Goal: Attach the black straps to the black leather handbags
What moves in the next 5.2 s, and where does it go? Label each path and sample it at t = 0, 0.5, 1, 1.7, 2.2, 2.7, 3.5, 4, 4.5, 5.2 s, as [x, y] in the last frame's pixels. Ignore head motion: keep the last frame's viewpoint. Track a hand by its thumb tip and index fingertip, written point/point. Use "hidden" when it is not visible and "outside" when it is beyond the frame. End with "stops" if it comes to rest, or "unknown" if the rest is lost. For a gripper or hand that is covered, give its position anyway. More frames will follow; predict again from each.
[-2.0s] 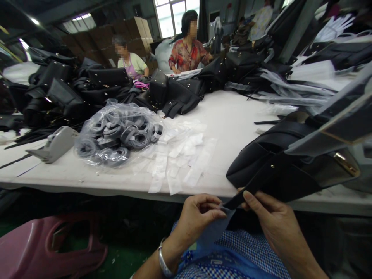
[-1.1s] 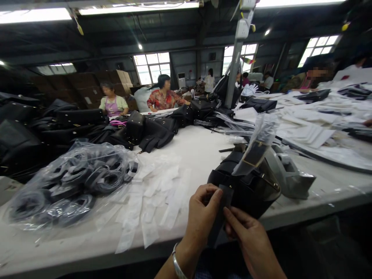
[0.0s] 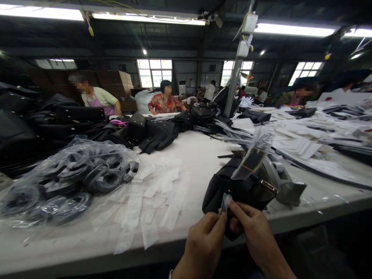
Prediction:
small clear plastic sleeve: [224, 205] [224, 211] [223, 213] [224, 209] [223, 208] [221, 208] [224, 211] [226, 214] [230, 217] [226, 211]
left hand: [222, 224]/[228, 216] [222, 234]/[227, 226] [223, 228]/[227, 235] [227, 215]/[224, 221] unknown
right hand: [227, 201]/[228, 216] [226, 204]/[225, 220] [227, 201]/[229, 224] [299, 173]/[298, 176] [312, 170]/[305, 172] [300, 195]/[301, 198] [227, 210]/[226, 220] [231, 215]/[224, 212] [227, 217]/[217, 213] [248, 209]/[242, 206]

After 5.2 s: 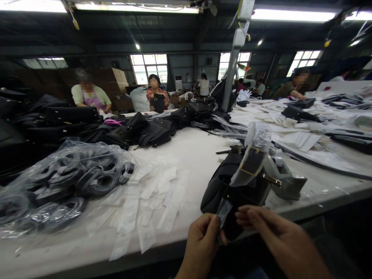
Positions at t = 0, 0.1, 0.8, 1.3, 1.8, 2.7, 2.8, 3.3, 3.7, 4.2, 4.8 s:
black leather handbag with wrapped handle: [234, 190] [236, 190] [249, 171] [225, 177] [228, 171] [238, 174] [238, 176] [239, 175] [239, 176] [238, 175] [235, 175]
small clear plastic sleeve: hidden hidden hidden hidden hidden hidden [195, 183] [208, 172] [217, 202] [207, 204] [189, 241]
left hand: [220, 214]/[222, 235] [223, 216]/[226, 237] [193, 188]/[182, 170] [214, 200]/[213, 203] unknown
right hand: [246, 209]/[240, 205] [295, 168]/[270, 159] [252, 66]/[256, 87] [243, 108]/[244, 108] [211, 190]/[206, 193] [223, 196]/[215, 200] [223, 195]/[215, 200] [223, 199]/[211, 191] [220, 201]/[212, 206] [216, 205]/[209, 203] [222, 199]/[217, 198]

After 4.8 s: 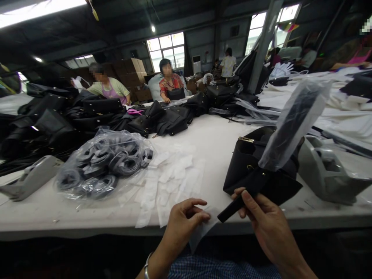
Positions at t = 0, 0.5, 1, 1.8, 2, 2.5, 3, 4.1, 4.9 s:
black leather handbag with wrapped handle: [262, 169] [262, 170] [264, 169] [265, 167] [268, 164] [261, 166] [260, 167] [263, 168] [261, 171]
small clear plastic sleeve: [203, 228] [204, 227] [202, 230] [235, 197] [243, 194] [241, 190] [249, 185] [250, 187] [244, 186]
left hand: [208, 215]/[207, 204] [207, 216]/[206, 204] [210, 213]/[206, 200] [244, 187]/[238, 180] [254, 177]/[246, 171] [241, 187]/[241, 190] [247, 200]/[255, 194] [250, 193]/[241, 195] [243, 193]/[238, 192]
right hand: [242, 194]/[236, 192] [238, 189]/[233, 187] [241, 192]/[236, 189] [253, 190]/[242, 198] [255, 184]/[249, 196] [247, 183]/[246, 199] [253, 178]/[255, 200] [271, 188]/[269, 204] outside

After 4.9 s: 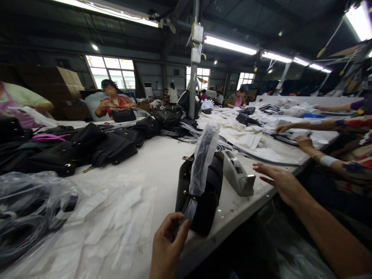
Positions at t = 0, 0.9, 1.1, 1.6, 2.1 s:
small clear plastic sleeve: [189, 211] [188, 219] [187, 219] [192, 222] [195, 223]
left hand: [188, 220]/[185, 220] [190, 225]/[188, 219] [190, 227]/[187, 221] [186, 223]/[190, 246] [191, 226]/[196, 253]
right hand: [258, 165]/[253, 168] [195, 223]/[195, 230] [188, 213]/[193, 226] [194, 220]/[191, 224] [192, 221]/[187, 220]

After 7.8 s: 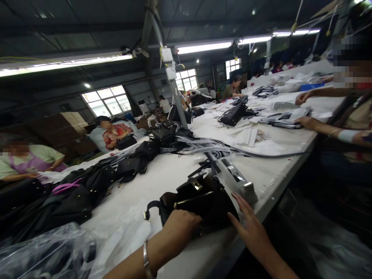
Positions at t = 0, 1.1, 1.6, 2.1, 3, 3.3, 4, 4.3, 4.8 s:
long black strap in plastic sleeve: [262, 155] [266, 154] [236, 113] [202, 145] [185, 242] [190, 246] [174, 244] [176, 236] [193, 241]
right hand: [231, 211]/[232, 195] [230, 147]/[232, 145] [233, 114]/[234, 116] unknown

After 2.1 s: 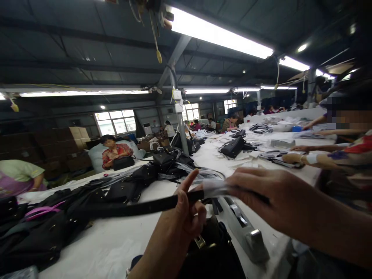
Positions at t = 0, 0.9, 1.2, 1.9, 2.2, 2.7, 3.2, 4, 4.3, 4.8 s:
long black strap in plastic sleeve: [212, 188] outside outside outside outside outside outside outside outside outside
left hand: [186, 189]/[197, 179] [105, 242]/[130, 231] [110, 246]/[135, 236] outside/[167, 277] [120, 272]/outside outside outside outside outside outside

